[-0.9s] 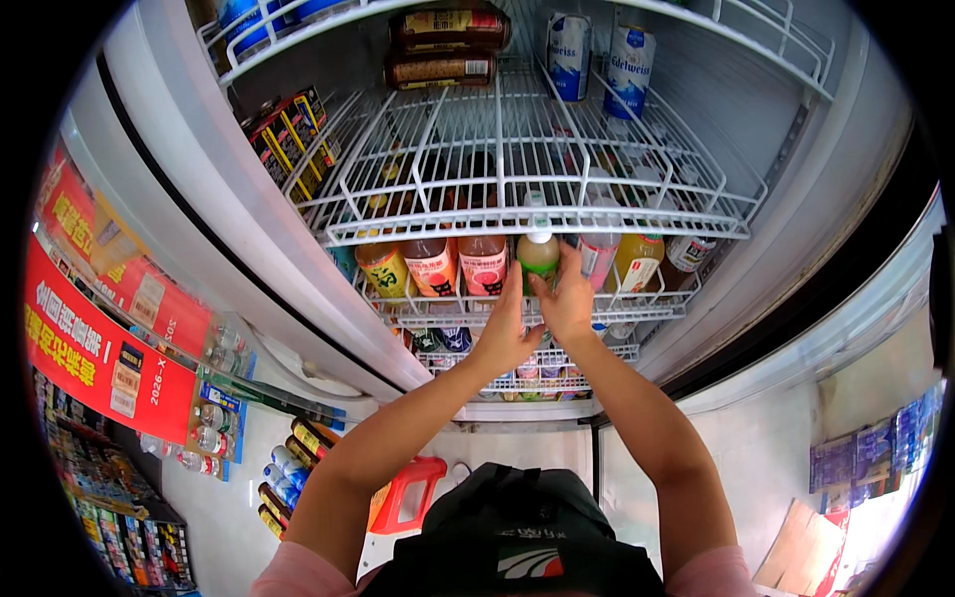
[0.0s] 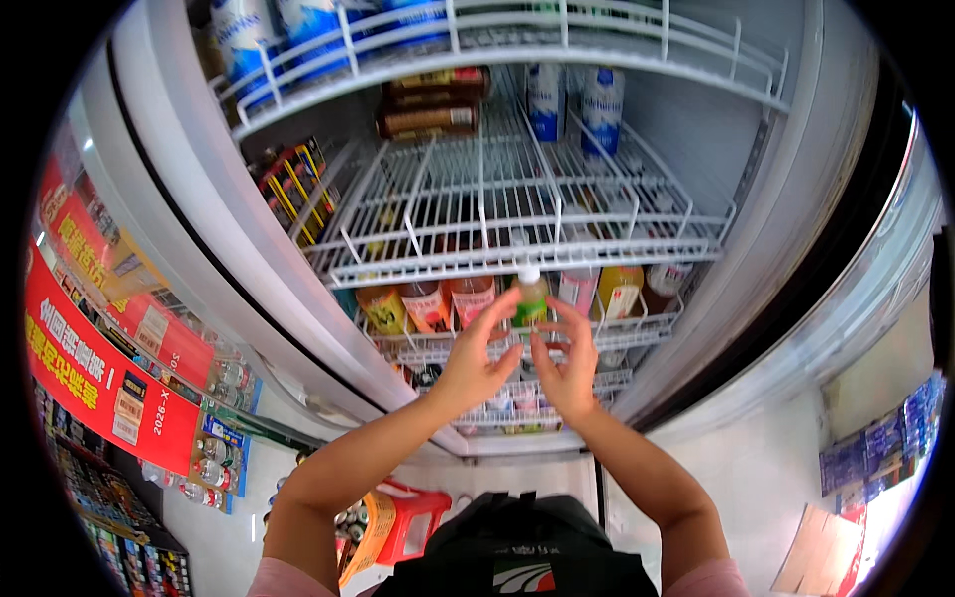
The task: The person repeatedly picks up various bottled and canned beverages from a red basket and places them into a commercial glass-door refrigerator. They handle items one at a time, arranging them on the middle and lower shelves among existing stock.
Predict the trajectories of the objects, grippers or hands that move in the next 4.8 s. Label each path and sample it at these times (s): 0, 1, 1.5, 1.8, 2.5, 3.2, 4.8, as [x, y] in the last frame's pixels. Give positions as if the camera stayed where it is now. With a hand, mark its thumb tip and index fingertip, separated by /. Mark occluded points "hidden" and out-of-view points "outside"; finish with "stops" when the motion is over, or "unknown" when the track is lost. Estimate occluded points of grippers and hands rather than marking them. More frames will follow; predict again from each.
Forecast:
white and blue Edelweiss can: [416, 19] outside outside outside [743, 174] [689, 149] [708, 104]
white and blue Edelweiss can: [315, 30] [315, 30] [315, 30] [315, 30] [315, 30] [315, 30] [343, 2]
left hand: [519, 351]/[514, 292] outside outside outside [719, 207]/[715, 131] [693, 189]/[655, 151] [335, 27]/outside
right hand: [534, 340]/[554, 306] outside outside outside [709, 200]/[756, 155] [685, 183]/[701, 169] [319, 17]/[386, 1]

